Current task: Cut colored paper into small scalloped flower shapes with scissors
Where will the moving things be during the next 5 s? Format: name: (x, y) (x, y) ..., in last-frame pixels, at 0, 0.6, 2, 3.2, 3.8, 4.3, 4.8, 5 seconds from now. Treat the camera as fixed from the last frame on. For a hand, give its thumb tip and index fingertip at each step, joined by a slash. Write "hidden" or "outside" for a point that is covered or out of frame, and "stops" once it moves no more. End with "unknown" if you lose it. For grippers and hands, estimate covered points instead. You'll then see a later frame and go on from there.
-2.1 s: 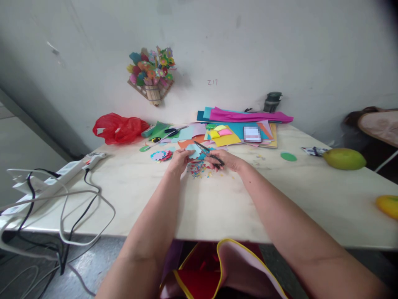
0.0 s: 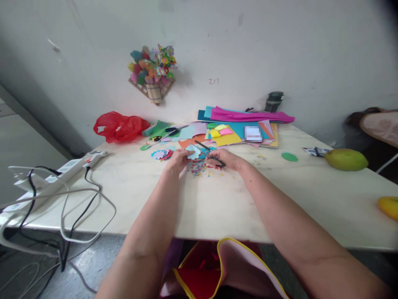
black-handled scissors: (211, 158) (210, 157) (205, 151) (202, 157) (204, 153) (206, 148) stops
light blue paper flower: (193, 152) (194, 151) (195, 146) stops
left hand: (194, 152)/(193, 151) (194, 151)/(193, 150) (197, 146)/(195, 149) stops
right hand: (205, 165)/(207, 163) (203, 162)/(206, 162) (199, 150)/(202, 157) (198, 146)/(198, 158) (196, 149)/(200, 155) (201, 147)/(201, 155) stops

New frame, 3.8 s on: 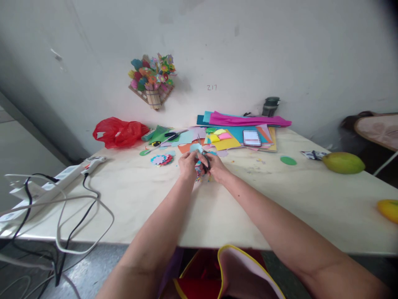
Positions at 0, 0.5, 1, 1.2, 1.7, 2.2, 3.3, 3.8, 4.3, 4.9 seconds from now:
black-handled scissors: (205, 158) (206, 153) (205, 152) (204, 153) (207, 152) (217, 145) (212, 149) (207, 155) stops
light blue paper flower: (196, 150) (195, 150) (195, 151) (195, 151) (196, 151) (202, 159) (197, 153) (192, 151) stops
left hand: (198, 151)/(197, 155) (197, 150)/(194, 152) (198, 151)/(194, 154) (198, 151)/(194, 154) (198, 151)/(194, 153) (204, 159)/(202, 159) (198, 153)/(196, 152) (194, 151)/(191, 151) stops
right hand: (196, 154)/(200, 160) (201, 152)/(202, 160) (200, 153)/(202, 160) (199, 154)/(201, 160) (202, 151)/(204, 159) (208, 152)/(213, 147) (203, 154)/(208, 152) (203, 157)/(206, 165) (201, 164)/(205, 166) (200, 164)/(205, 166)

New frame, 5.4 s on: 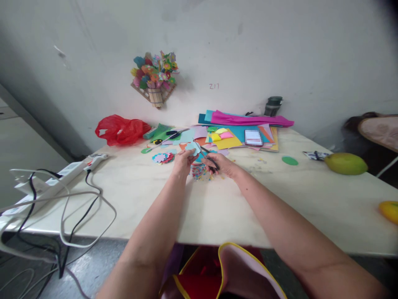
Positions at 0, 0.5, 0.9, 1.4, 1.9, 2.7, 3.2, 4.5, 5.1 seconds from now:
black-handled scissors: (206, 156) (206, 156) (206, 157) (206, 159) (207, 159) (218, 166) (216, 167) stops
light blue paper flower: (193, 149) (192, 149) (192, 149) (192, 151) (192, 151) (190, 155) (194, 159) (197, 162) (197, 161)
left hand: (195, 150)/(192, 150) (195, 150)/(192, 149) (194, 150)/(192, 150) (193, 151)/(191, 151) (194, 152)/(191, 151) (191, 156)/(189, 154) (195, 160)/(193, 159) (196, 163)/(193, 161) (197, 164)/(194, 162)
right hand: (200, 163)/(205, 164) (200, 163)/(205, 164) (200, 164)/(205, 165) (200, 166)/(205, 166) (200, 165)/(207, 167) (214, 174)/(213, 172) (212, 176)/(214, 174) stops

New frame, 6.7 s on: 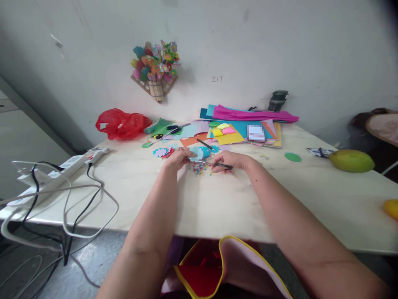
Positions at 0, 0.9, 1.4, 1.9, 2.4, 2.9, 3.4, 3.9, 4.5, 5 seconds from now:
black-handled scissors: (215, 164) (215, 155) (214, 154) (213, 153) (212, 153) (213, 153) (213, 155) (213, 156) (214, 157) (219, 144)
light blue paper flower: (196, 154) (192, 147) (196, 148) (197, 148) (197, 147) (196, 148) (196, 149) (194, 150) (195, 150) (199, 154)
left hand: (196, 156)/(193, 155) (193, 149)/(192, 146) (197, 149)/(195, 147) (198, 150)/(195, 147) (198, 149)/(196, 147) (198, 149)/(196, 146) (196, 150)/(195, 148) (195, 152)/(195, 148) (195, 152)/(195, 149) (200, 156)/(198, 154)
right hand: (211, 174)/(214, 172) (210, 160)/(218, 163) (206, 159)/(213, 162) (206, 158)/(213, 162) (206, 159)/(213, 160) (206, 159)/(213, 161) (206, 161)/(213, 162) (207, 164)/(211, 163) (209, 163)/(215, 165) (215, 155)/(216, 151)

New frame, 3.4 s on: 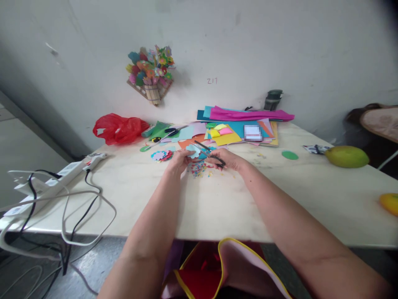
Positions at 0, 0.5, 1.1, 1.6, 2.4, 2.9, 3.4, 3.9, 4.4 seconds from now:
black-handled scissors: (210, 156) (210, 157) (211, 158) (216, 145) (212, 147) (213, 147) (221, 157) (222, 161) (218, 162)
light blue paper flower: (193, 151) (192, 152) (192, 152) (197, 155) (203, 156) (200, 152) (189, 148) (194, 151) (197, 152)
left hand: (194, 152)/(193, 150) (193, 154)/(193, 150) (192, 154)/(192, 151) (197, 158)/(196, 156) (205, 161)/(201, 158) (200, 156)/(197, 156) (189, 150)/(185, 150) (192, 154)/(189, 153) (195, 156)/(193, 154)
right hand: (204, 162)/(210, 163) (205, 166)/(209, 165) (206, 165)/(213, 166) (213, 156)/(214, 152) (207, 156)/(207, 148) (205, 152)/(209, 146) (217, 164)/(219, 164) (218, 170)/(219, 169) (215, 170)/(217, 169)

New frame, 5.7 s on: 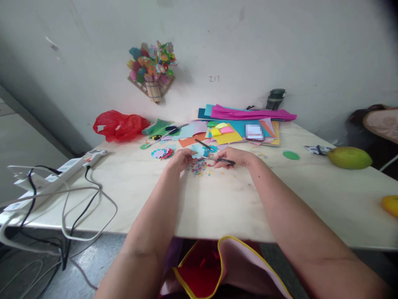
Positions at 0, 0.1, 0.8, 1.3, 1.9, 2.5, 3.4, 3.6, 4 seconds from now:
black-handled scissors: (217, 160) (217, 160) (218, 160) (218, 161) (219, 162) (217, 165) (214, 142) stops
left hand: (194, 153)/(194, 150) (194, 153)/(194, 150) (195, 154)/(195, 150) (195, 154)/(194, 152) (197, 156)/(192, 156) (196, 154)/(189, 154) (201, 148)/(197, 148) stops
right hand: (213, 168)/(215, 167) (213, 168)/(215, 167) (213, 168)/(215, 168) (213, 169)/(215, 169) (214, 171)/(215, 171) (215, 173)/(215, 173) (205, 150)/(210, 144) stops

